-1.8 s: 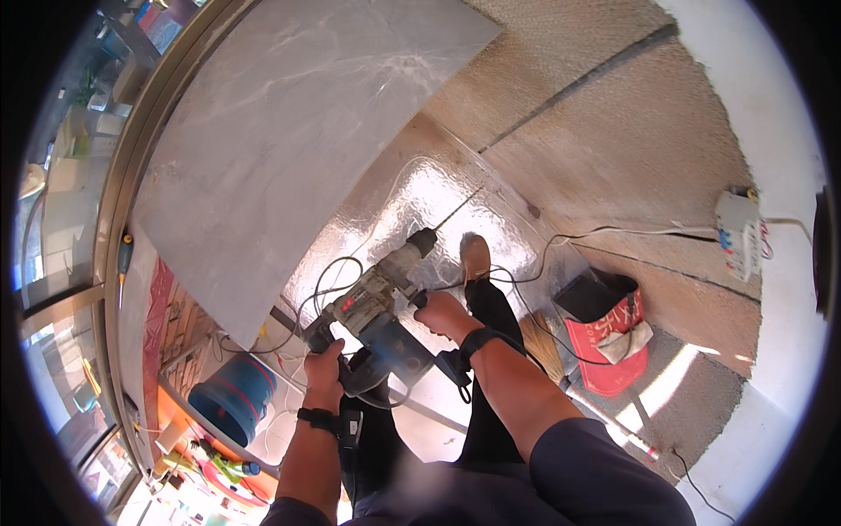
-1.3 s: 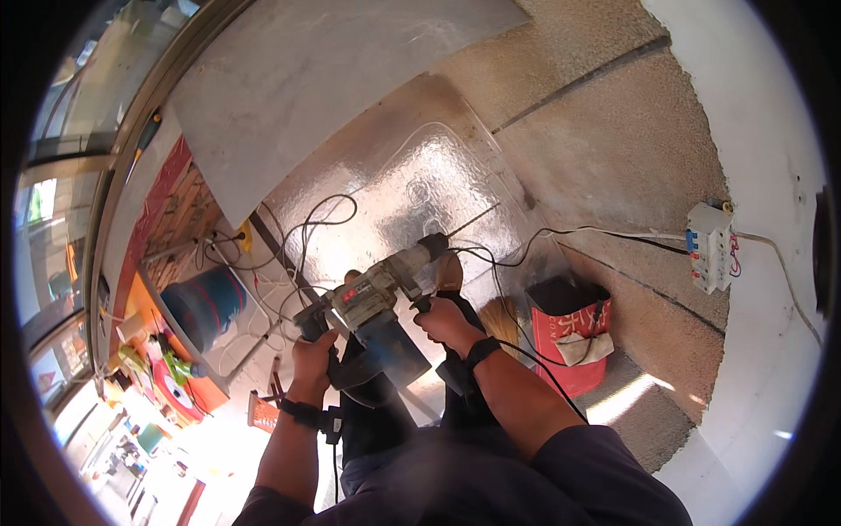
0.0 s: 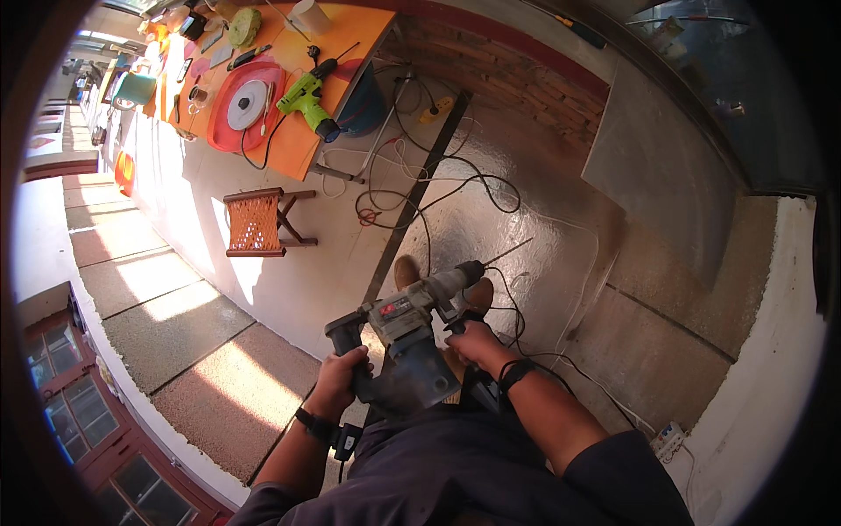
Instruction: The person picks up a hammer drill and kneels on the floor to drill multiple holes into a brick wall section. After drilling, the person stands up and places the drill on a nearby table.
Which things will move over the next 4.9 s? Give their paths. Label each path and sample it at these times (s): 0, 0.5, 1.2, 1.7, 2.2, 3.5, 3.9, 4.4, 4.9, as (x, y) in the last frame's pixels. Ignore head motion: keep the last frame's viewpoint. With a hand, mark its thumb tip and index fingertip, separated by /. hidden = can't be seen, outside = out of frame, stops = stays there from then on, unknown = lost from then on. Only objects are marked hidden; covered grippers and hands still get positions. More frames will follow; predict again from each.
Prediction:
gray and blue hammer drill: (405, 329) (280, 325) (183, 327) (128, 285) (111, 239) (191, 138) (201, 137) (210, 134) (214, 134)
left hand: (364, 349)/(363, 354) (225, 344)/(228, 346) (143, 349)/(147, 351) (103, 302)/(104, 303) (85, 247)/(86, 248) (152, 162)/(154, 162) (160, 161)/(161, 160) (163, 160)/(164, 158) (165, 159)/(166, 155)
right hand: (448, 340)/(451, 339) (294, 336)/(301, 335) (177, 318)/(183, 318) (121, 282)/(124, 279) (106, 231)/(110, 230) (184, 137)/(186, 138) (195, 134)/(198, 134) (206, 133)/(209, 133) (210, 129)/(215, 129)

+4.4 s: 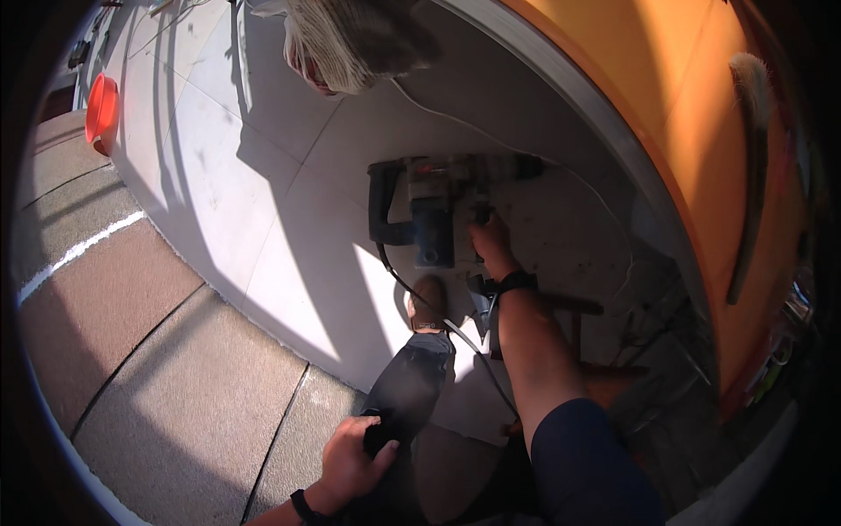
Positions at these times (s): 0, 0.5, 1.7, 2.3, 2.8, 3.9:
gray and blue hammer drill: (430, 191) (457, 199) (549, 390) stops
left hand: (395, 447)/(376, 422) (424, 451)/(407, 427) unknown
right hand: (469, 223)/(473, 220) (499, 220)/(502, 213) unknown

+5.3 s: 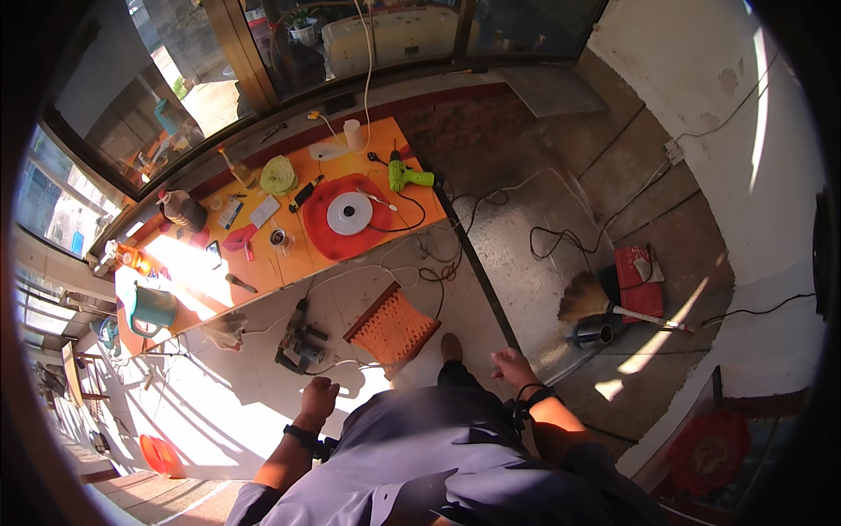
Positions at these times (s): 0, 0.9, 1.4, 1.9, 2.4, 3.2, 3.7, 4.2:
left hand: (338, 388)/(329, 385) (336, 387)/(331, 387) (340, 387)/(333, 382) (350, 389)/(346, 389) (402, 356)/(394, 358) (504, 284)/(493, 286) (500, 239)/(487, 239) (503, 221)/(489, 223)
right hand: (493, 355)/(495, 356) (492, 358)/(495, 360) (495, 358)/(496, 362) (510, 369)/(509, 373) (546, 348)/(543, 355) (595, 296)/(593, 300) (586, 276)/(582, 280) (595, 243)/(592, 250)

